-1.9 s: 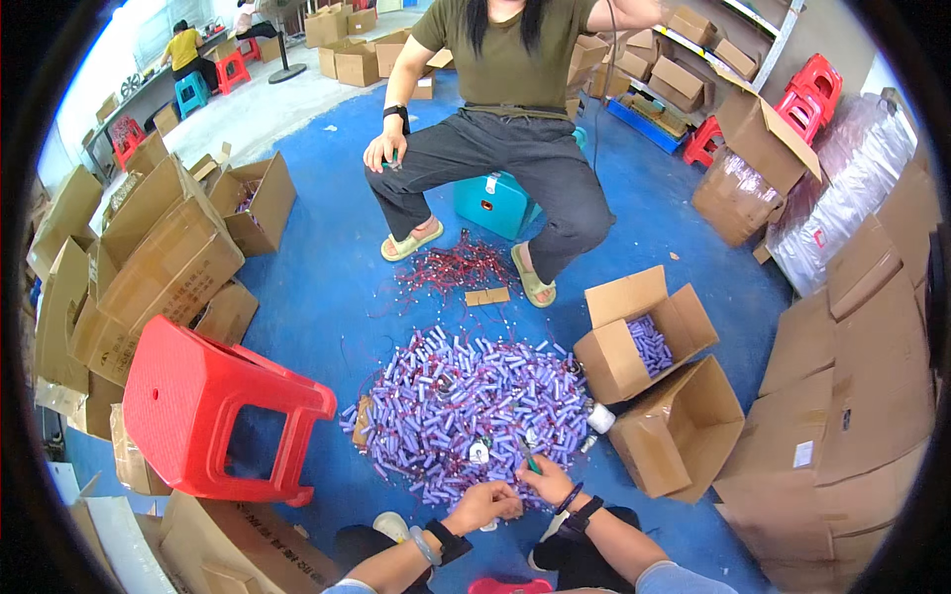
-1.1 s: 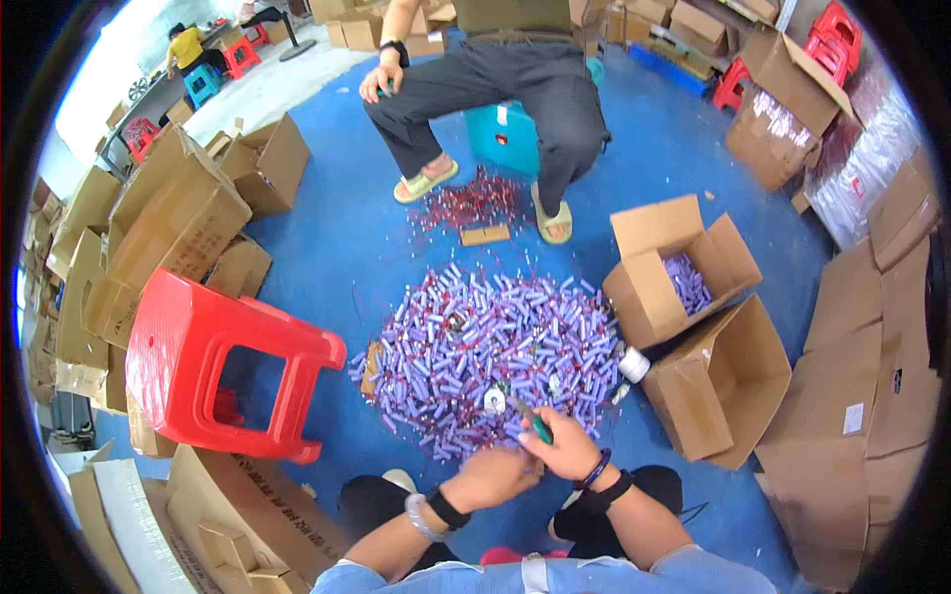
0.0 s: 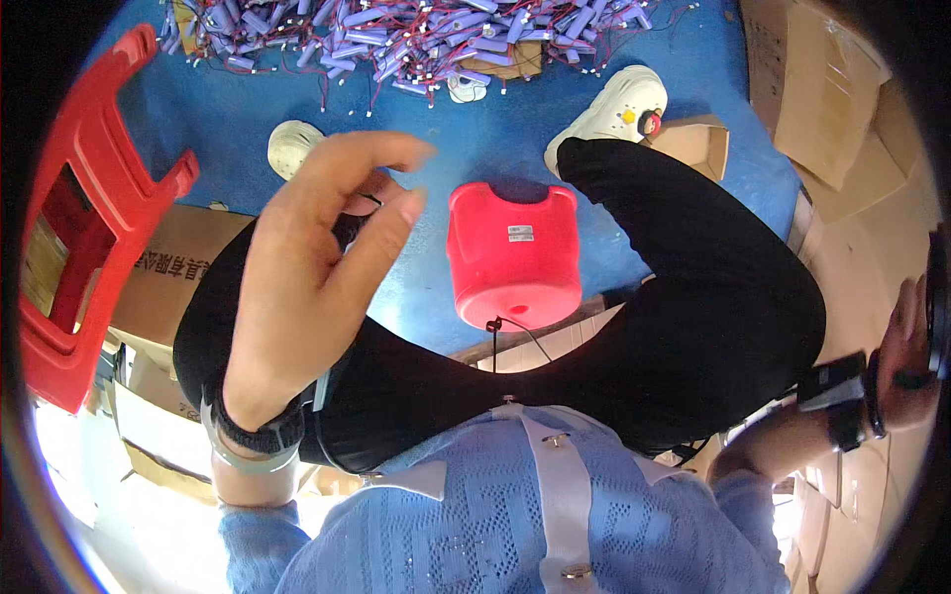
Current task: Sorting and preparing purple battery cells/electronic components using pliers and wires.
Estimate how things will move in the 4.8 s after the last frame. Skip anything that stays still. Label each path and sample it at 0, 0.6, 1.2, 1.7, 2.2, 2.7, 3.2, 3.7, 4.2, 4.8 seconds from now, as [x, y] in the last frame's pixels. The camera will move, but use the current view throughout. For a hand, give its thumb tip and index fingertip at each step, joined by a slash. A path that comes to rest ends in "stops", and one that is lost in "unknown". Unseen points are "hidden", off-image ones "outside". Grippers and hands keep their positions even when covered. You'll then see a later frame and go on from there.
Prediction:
green-handled cutting pliers: hidden hidden hidden hidden hidden [881, 488] [734, 172] [679, 156] [729, 169] [614, 274]
left hand: [431, 201]/[435, 156] [425, 171]/[430, 140] [424, 149]/[430, 125] [450, 156]/[446, 111] [487, 173]/[467, 157] unknown
right hand: [919, 342]/[912, 303] [746, 276]/[744, 271] [673, 265]/[671, 260] [722, 202]/[720, 195] [726, 215]/[725, 205] unknown

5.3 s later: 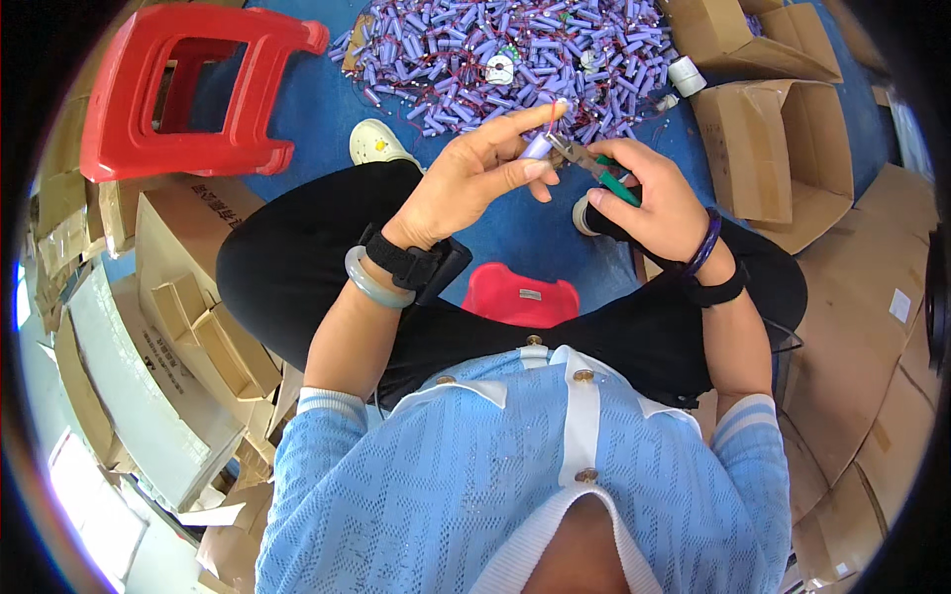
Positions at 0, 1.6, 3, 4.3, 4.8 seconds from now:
green-handled cutting pliers: [594, 168] [602, 135] [616, 181] [677, 178] [699, 174]
purple battery cell: [535, 148] [565, 178] [558, 180] [547, 167] [558, 191]
left hand: [544, 168]/[558, 111] [571, 196]/[578, 170] [562, 213]/[581, 144] [561, 175]/[580, 148] [600, 205]/[610, 189]
right hand: [594, 198]/[592, 156] [587, 152]/[575, 155] [624, 201]/[617, 171] [666, 228]/[647, 219] [683, 224]/[657, 206]

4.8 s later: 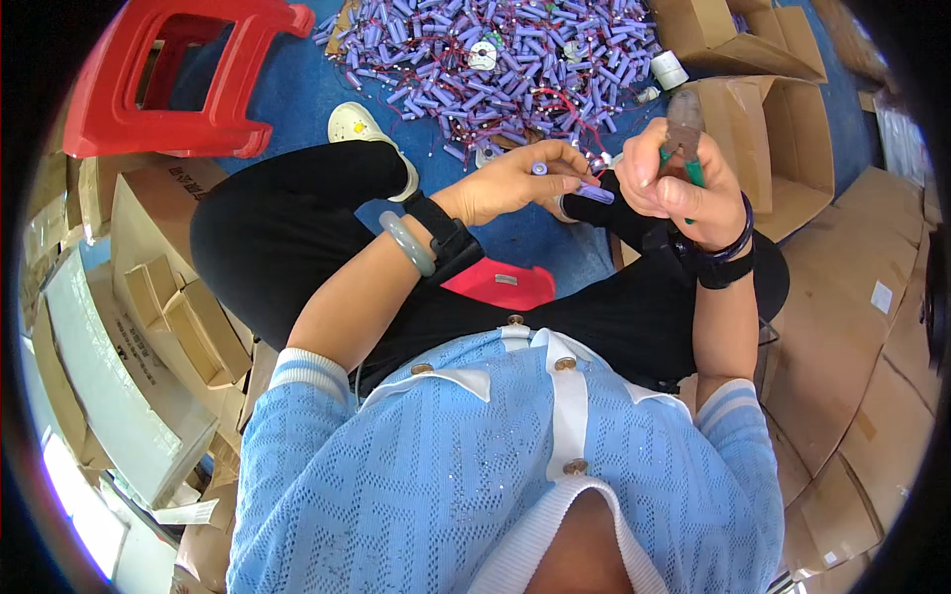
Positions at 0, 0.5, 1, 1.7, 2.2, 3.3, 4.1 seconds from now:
green-handled cutting pliers: [684, 141] [712, 145] [691, 168] [677, 128] [609, 137] [608, 142] [621, 155]
purple battery cell: [538, 168] [546, 149] [559, 136] [518, 127] [515, 135] [516, 142] [515, 157]
purple battery cell: [593, 193] [576, 83] [590, 114] [535, 114] [548, 125] [554, 136] [552, 136]
red and black wire lead: [594, 163] [594, 136] [607, 115] [554, 123] hidden [567, 173] [594, 134]
left hand: [580, 181]/[591, 168] [586, 158]/[574, 114] [588, 135]/[581, 92] [547, 125]/[555, 103] [558, 138]/[570, 115] [561, 143]/[571, 138] [561, 156]/[567, 136]
right hand: [668, 189]/[641, 173] [695, 206]/[663, 182] [671, 228]/[650, 206] [676, 150]/[685, 128] [626, 148]/[617, 108] [621, 153]/[614, 114] [618, 178]/[595, 190]

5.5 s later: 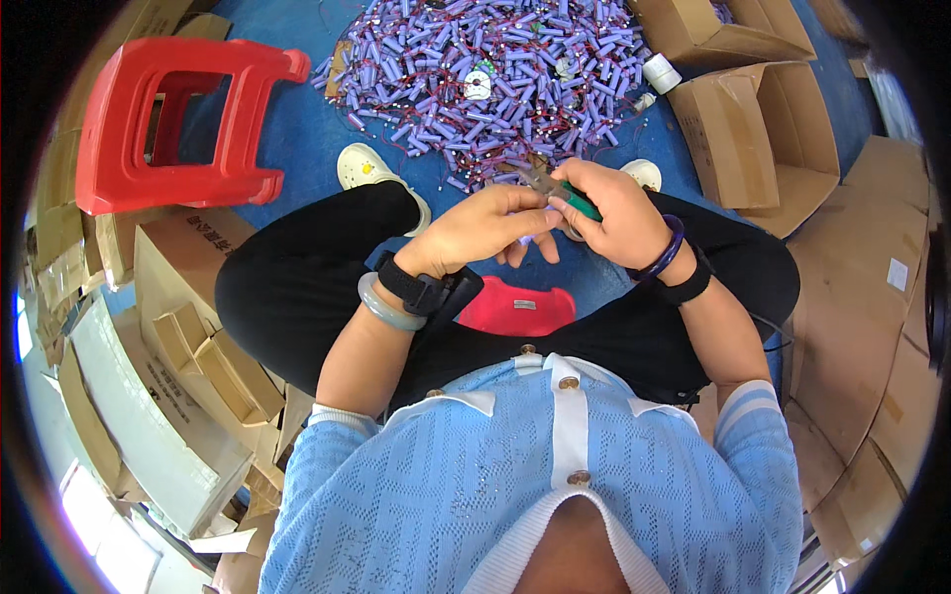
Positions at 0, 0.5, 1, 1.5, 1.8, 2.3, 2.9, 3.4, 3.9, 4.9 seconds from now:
green-handled cutting pliers: [565, 193] [592, 175] [604, 183] [607, 187] [617, 184] [690, 233] [787, 320] [609, 238] [602, 158] [596, 179]
purple battery cell: hidden [536, 165] [545, 181] [550, 189] [546, 210] [526, 192] [548, 200] [486, 147] [509, 168] [520, 193]
purple battery cell: hidden hidden hidden hidden hidden hidden [572, 194] [508, 131] [531, 145] [540, 167]
red and black wire lead: hidden [548, 139] [564, 146] [568, 153] [578, 166] [597, 191] [648, 235] hidden hidden hidden
red and black wire lead: hidden hidden hidden hidden hidden hidden hidden [450, 123] [476, 178] [516, 175]
left hand: [558, 212]/[561, 228] [552, 181]/[563, 149] [556, 200]/[572, 141] [554, 215]/[578, 151] [548, 220]/[576, 157] [553, 199]/[556, 159] [574, 218]/[576, 188] [530, 144]/[532, 131] [551, 165]/[552, 133] [551, 183]/[549, 158]
right hand: [559, 201]/[559, 182] [592, 196]/[594, 170] [610, 200]/[607, 171] [598, 215]/[601, 206] [620, 226]/[605, 229] [692, 290]/[659, 274] [761, 380]/[730, 363] [631, 256]/[633, 230] [613, 172]/[614, 138] [595, 199]/[599, 177]

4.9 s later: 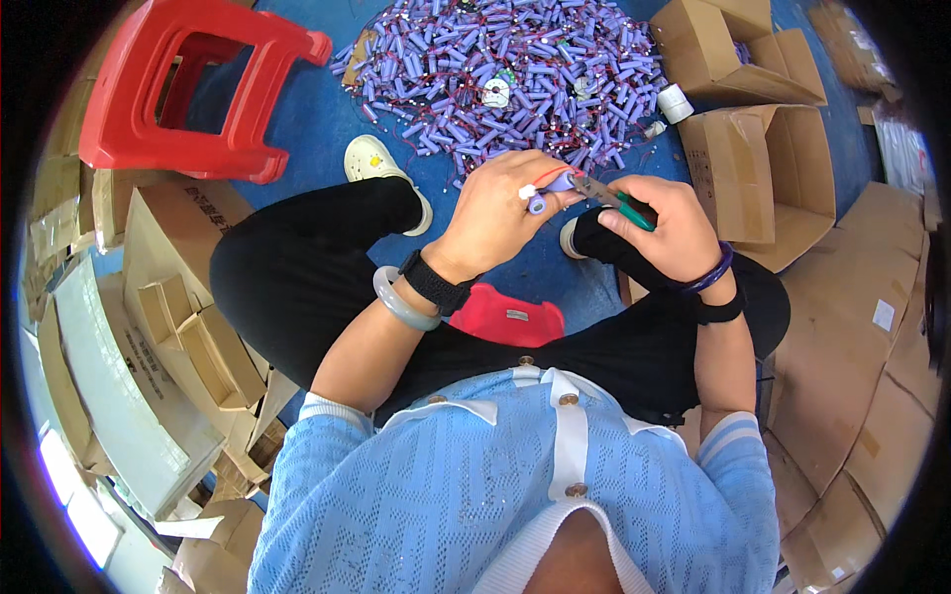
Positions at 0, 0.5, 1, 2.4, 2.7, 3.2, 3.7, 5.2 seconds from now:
green-handled cutting pliers: [611, 199] [653, 166] [608, 182] [610, 181] [628, 195] [590, 236] [534, 206] [577, 169]
purple battery cell: hidden hidden [511, 198] [524, 208] [531, 209] [444, 156] [422, 170] [512, 224]
purple battery cell: [536, 203] [517, 185] [485, 164] [499, 179] [502, 179] [437, 134] [405, 152] [502, 191]
purple battery cell: [559, 181] [546, 163] [545, 144] [556, 159] [562, 168] [461, 127] [422, 143] hidden
red and black wire lead: [535, 186] [552, 105] [491, 166] [476, 170] [682, 116] hidden hidden hidden
left hand: [568, 198]/[569, 173] [560, 174]/[560, 144] [535, 146]/[543, 136] [544, 162]/[561, 152] [541, 162]/[569, 157] [418, 88]/[456, 68] [391, 107]/[436, 113] [543, 183]/[558, 174]
right hand: [607, 218]/[613, 197] [639, 187]/[630, 178] [608, 201]/[617, 173] [605, 194]/[615, 168] [627, 217]/[603, 236] [611, 241]/[612, 231] [550, 215]/[543, 205] [554, 206]/[555, 195]

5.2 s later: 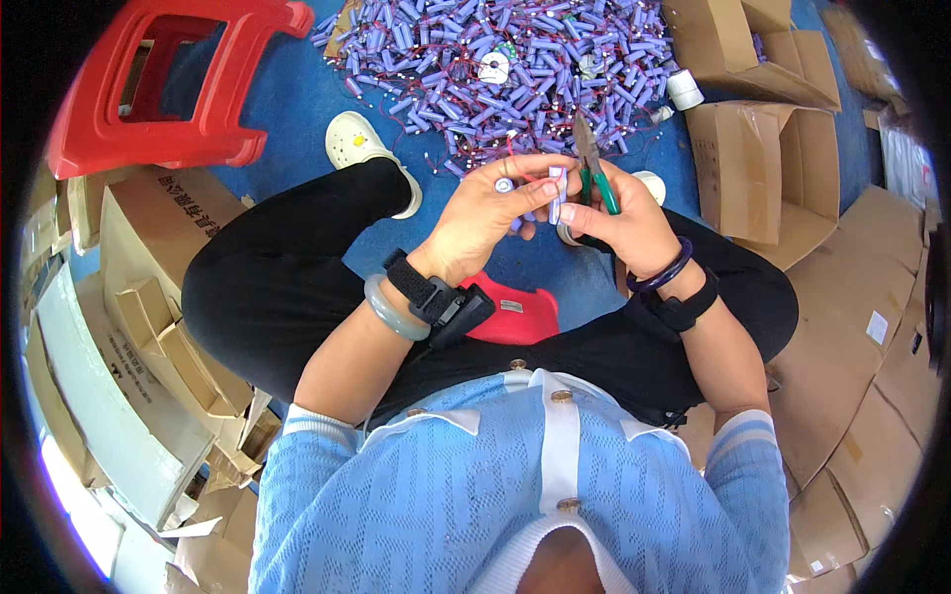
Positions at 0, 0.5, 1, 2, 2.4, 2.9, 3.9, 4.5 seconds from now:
green-handled cutting pliers: [591, 166] [602, 173] [608, 186] [598, 186] [600, 192] [652, 180] [605, 166] [611, 184]
purple battery cell: [516, 224] hidden hidden hidden hidden hidden [504, 208] [504, 211]
purple battery cell: [505, 186] [495, 181] [500, 186] [501, 187] [506, 194] [503, 196] [480, 157] [480, 160]
purple battery cell: [557, 195] [547, 180] [552, 173] [547, 173] [551, 177] [552, 174] [543, 137] [553, 152]
red and black wire lead: [514, 160] [507, 163] [522, 153] [522, 153] [529, 153] [558, 156] [462, 142] [671, 150]
left hand: [553, 181]/[569, 169] [545, 171]/[552, 158] [551, 184]/[561, 162] [544, 186]/[552, 164] [550, 193]/[558, 166] [556, 195]/[561, 166] [520, 144]/[536, 128] [527, 154]/[547, 141]
right hand: [564, 207]/[564, 192] [621, 189]/[617, 151] [627, 201]/[620, 167] [607, 201]/[608, 168] [595, 210]/[603, 188] [651, 195]/[615, 214] [604, 184]/[618, 149] [607, 212]/[588, 228]

